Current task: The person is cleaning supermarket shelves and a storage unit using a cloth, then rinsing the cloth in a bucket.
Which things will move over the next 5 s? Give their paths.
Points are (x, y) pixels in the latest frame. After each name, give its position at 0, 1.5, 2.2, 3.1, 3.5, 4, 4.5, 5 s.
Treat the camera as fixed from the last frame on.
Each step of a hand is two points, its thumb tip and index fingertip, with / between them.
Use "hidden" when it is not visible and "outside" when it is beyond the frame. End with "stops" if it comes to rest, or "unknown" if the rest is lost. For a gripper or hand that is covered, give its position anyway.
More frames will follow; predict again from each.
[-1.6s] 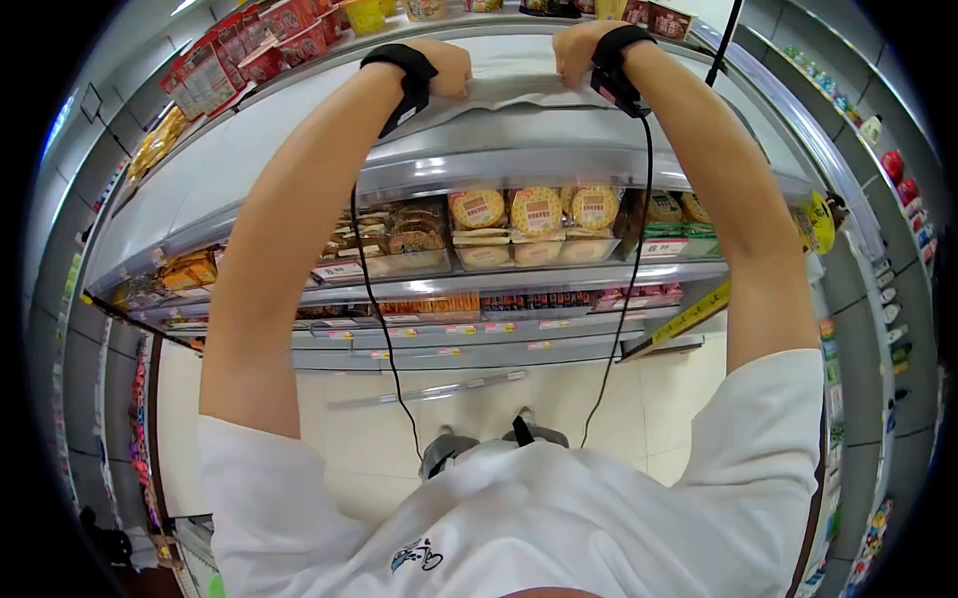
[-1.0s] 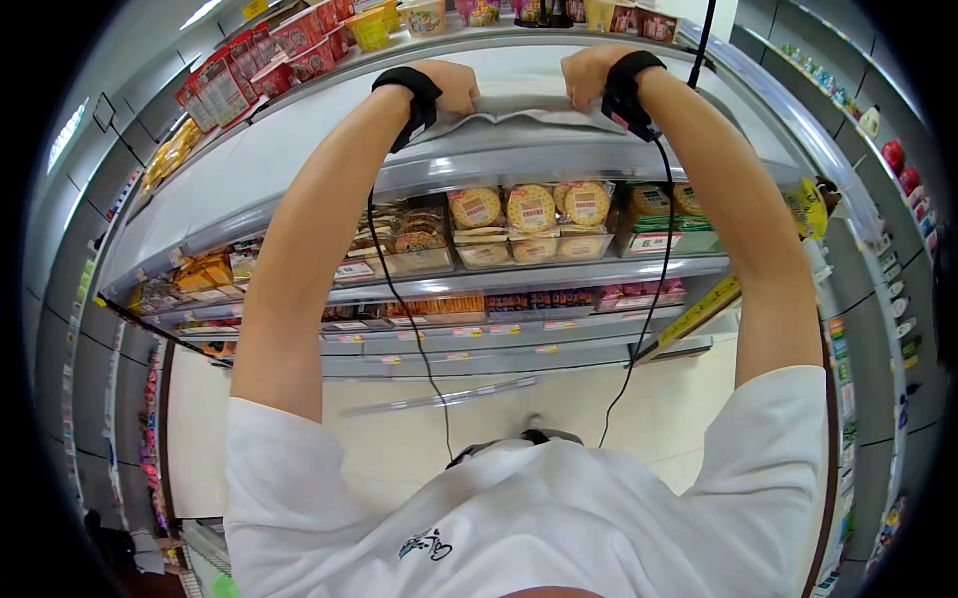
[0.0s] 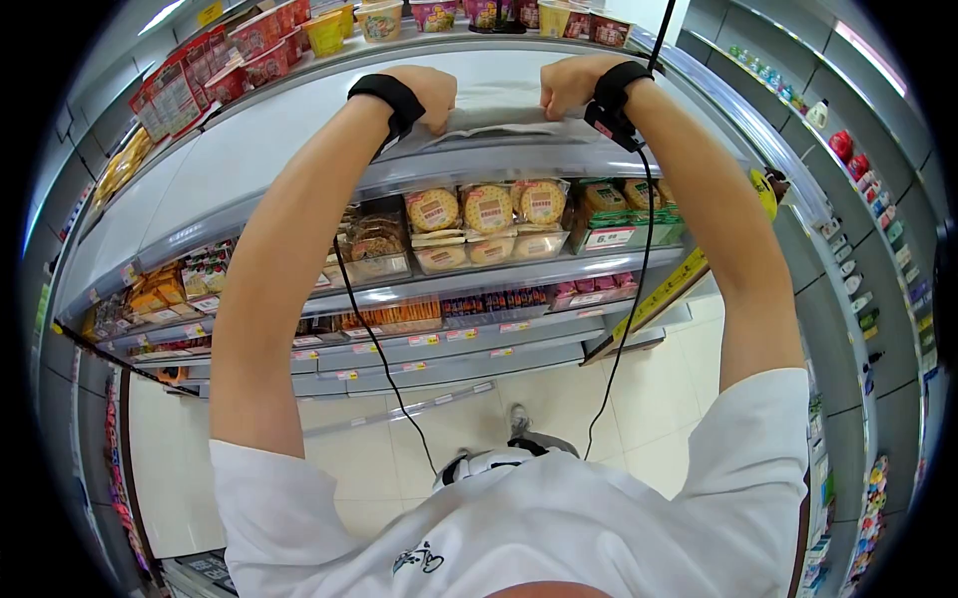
gray cleaning cloth: (497, 109) (531, 95) (676, 124) (685, 120) (707, 105) (758, 280) (760, 367) (789, 334)
left hand: (437, 126)/(431, 110) (484, 89)/(474, 84) (622, 112)/(624, 97) (663, 109)/(662, 101) (683, 86)/(680, 74) (746, 276)/(750, 258) (741, 383)/(736, 370) (779, 337)/(777, 327)
right hand: (559, 111)/(563, 102) (586, 87)/(580, 79) (721, 115)/(709, 108) (715, 117)/(705, 111) (739, 112)/(730, 103) (771, 274)/(769, 268) (781, 348)/(779, 344) (797, 328)/(795, 325)

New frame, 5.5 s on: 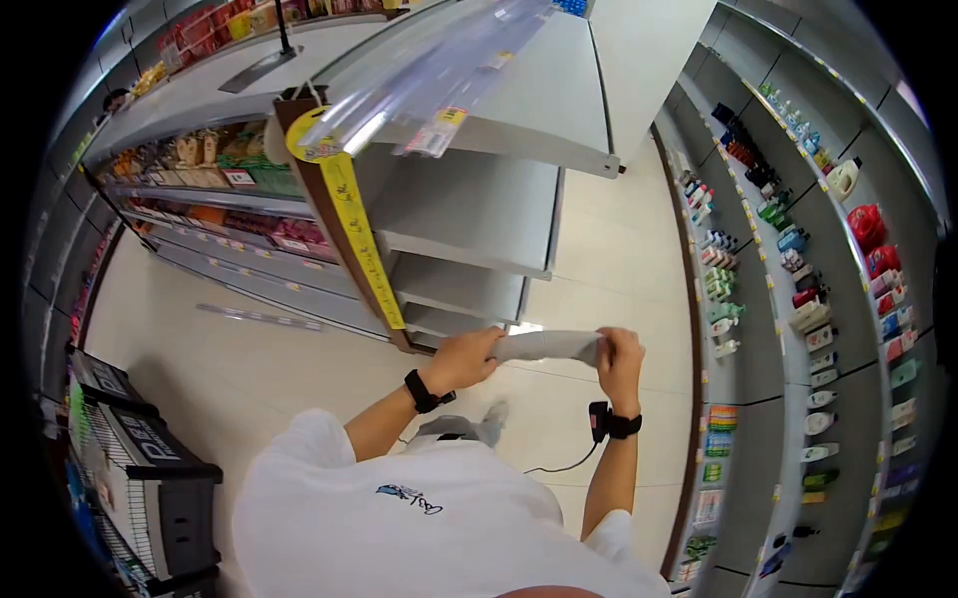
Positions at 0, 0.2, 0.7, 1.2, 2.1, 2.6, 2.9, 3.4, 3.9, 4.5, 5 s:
gray cleaning cloth: (548, 345) (610, 286) (667, 169) (690, 56) (576, 84) (580, 84) (557, 85) (595, 97) (606, 83) (595, 53) (600, 76)
left hand: (493, 356)/(498, 334) (554, 323)/(558, 302) (658, 233)/(668, 200) (681, 54)/(669, 6) (836, 243)/(829, 239) (835, 225)/(830, 229) (815, 203)/(815, 207) (579, 124)/(561, 107) (618, 105)/(598, 101) (599, 61)/(591, 50) (602, 91)/(590, 79)
right hand: (605, 338)/(601, 330) (665, 265)/(659, 257) (718, 122)/(707, 113) (710, 14)/(702, 0) (601, 63)/(589, 63) (603, 63)/(589, 63) (584, 67)/(573, 64) (611, 107)/(597, 86) (607, 83)/(604, 69) (599, 49)/(593, 41) (603, 72)/(597, 61)

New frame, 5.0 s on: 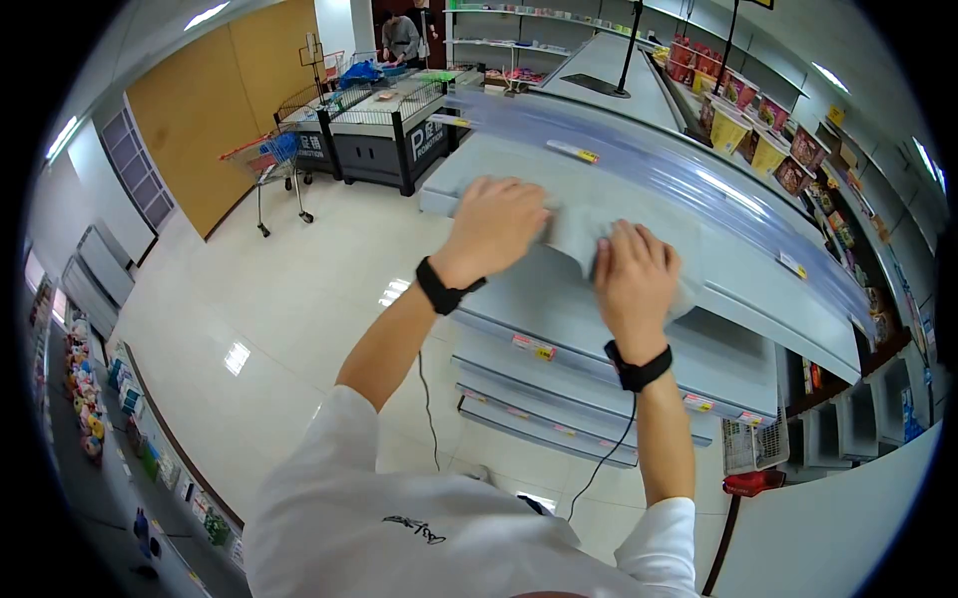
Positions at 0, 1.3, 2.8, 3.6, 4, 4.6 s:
gray cleaning cloth: (591, 227) (792, 328) (741, 298) (511, 253) (490, 308) (510, 295)
left hand: (539, 210)/(543, 190) (774, 312)/(776, 292) (712, 301)/(726, 284) (449, 295)/(457, 273) (458, 320)/(466, 306) (497, 300)/(495, 300)
right hand: (610, 236)/(620, 221) (808, 336)/(813, 324) (758, 320)/(768, 297) (521, 293)/(516, 273) (514, 327)/(515, 308) (537, 313)/(540, 312)

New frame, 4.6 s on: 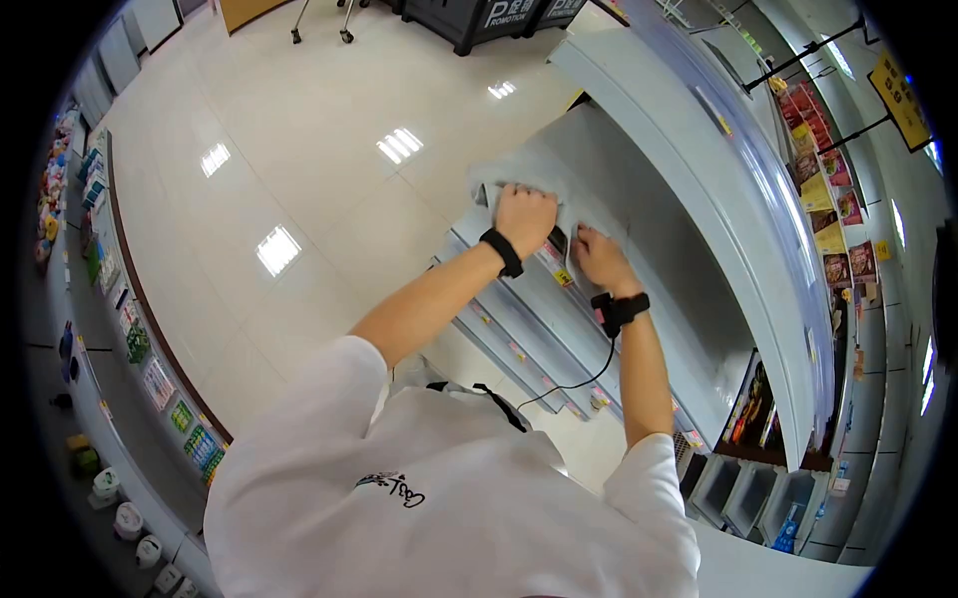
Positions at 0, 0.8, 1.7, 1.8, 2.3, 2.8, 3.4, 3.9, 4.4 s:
gray cleaning cloth: (563, 206) (572, 172) (621, 224) (626, 230) (650, 259) (719, 362) (717, 357) hidden hidden
left hand: (548, 205)/(546, 203) (589, 170)/(576, 151) (590, 168)/(582, 157) (595, 168)/(586, 156) (637, 248)/(636, 233) (714, 351)/(711, 340) (722, 348)/(725, 332) (625, 217)/(623, 204) (621, 182)/(613, 171)
right hand: (580, 239)/(580, 239) (600, 192)/(592, 182) (609, 184)/(612, 162) (611, 189)/(613, 166) (654, 288)/(652, 268) (713, 388)/(718, 369) (717, 364)/(717, 359) (681, 259)/(683, 245) (652, 256)/(659, 253)

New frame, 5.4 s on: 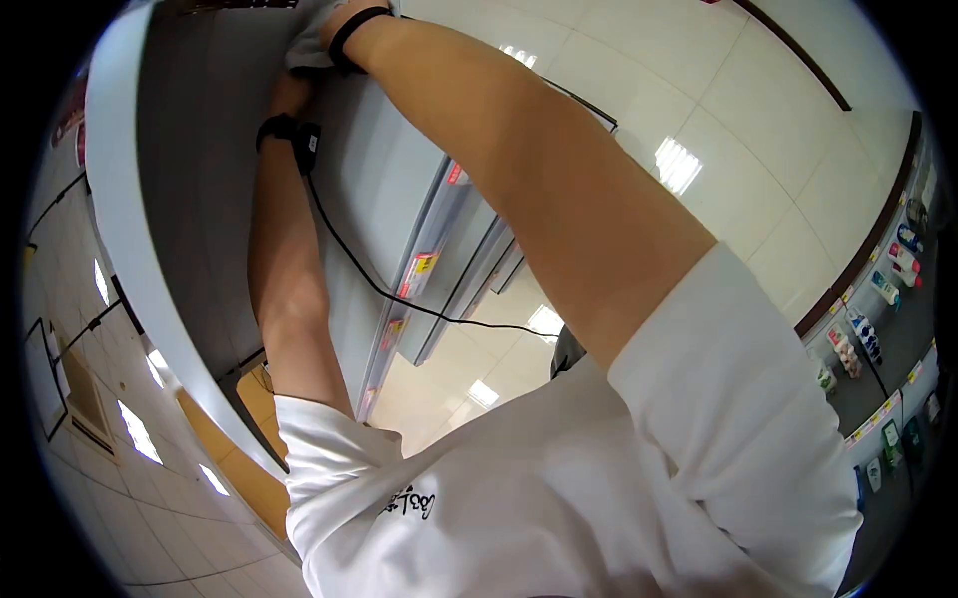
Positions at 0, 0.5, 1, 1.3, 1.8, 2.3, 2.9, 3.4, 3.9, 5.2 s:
gray cleaning cloth: (310, 45) (376, 65) (365, 210) (331, 314) (319, 349) (336, 323) (415, 84) (509, 123) (506, 167) (485, 174)
left hand: (305, 67)/(307, 61) (354, 84)/(346, 66) (354, 253)/(343, 232) (336, 342)/(327, 329) (335, 379)/(329, 370) (335, 339)/(326, 326) (400, 125)/(394, 120) (510, 173)/(507, 154) (497, 194)/(486, 181) (481, 197)/(475, 188)
right hand: (336, 22)/outside (399, 41)/(412, 43) (394, 189)/(383, 182) (350, 305)/(344, 296) (336, 363)/(337, 355) (350, 315)/(351, 310) (439, 40)/(429, 37) (556, 105)/(534, 96) (521, 146)/(515, 141) (478, 164)/(484, 144)

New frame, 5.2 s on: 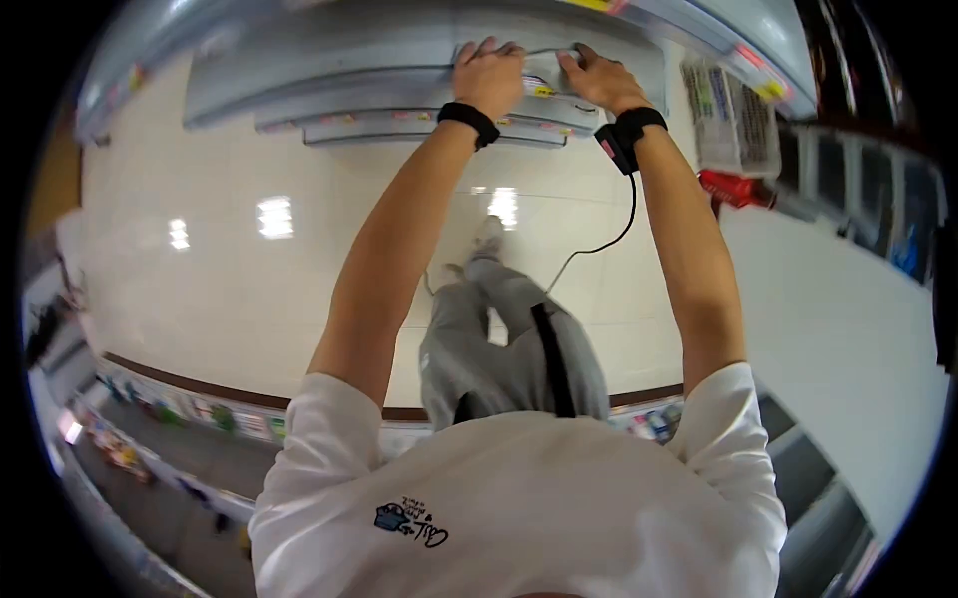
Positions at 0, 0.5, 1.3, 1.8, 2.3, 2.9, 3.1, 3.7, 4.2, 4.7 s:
gray cleaning cloth: (545, 60) (547, 44) outside (552, 42) outside outside outside (389, 44) outside outside
left hand: (512, 67)/(516, 53) (499, 85)/(491, 78) (525, 36)/(517, 21) (514, 88)/(519, 84) (501, 26)/(491, 13) outside (376, 15)/(365, 3) (346, 86)/(354, 69) (339, 0)/outside outside
right hand: (563, 50)/(576, 44) (558, 71)/(552, 34) outside (604, 103)/(600, 84) outside outside outside (427, 75)/(436, 47) outside outside

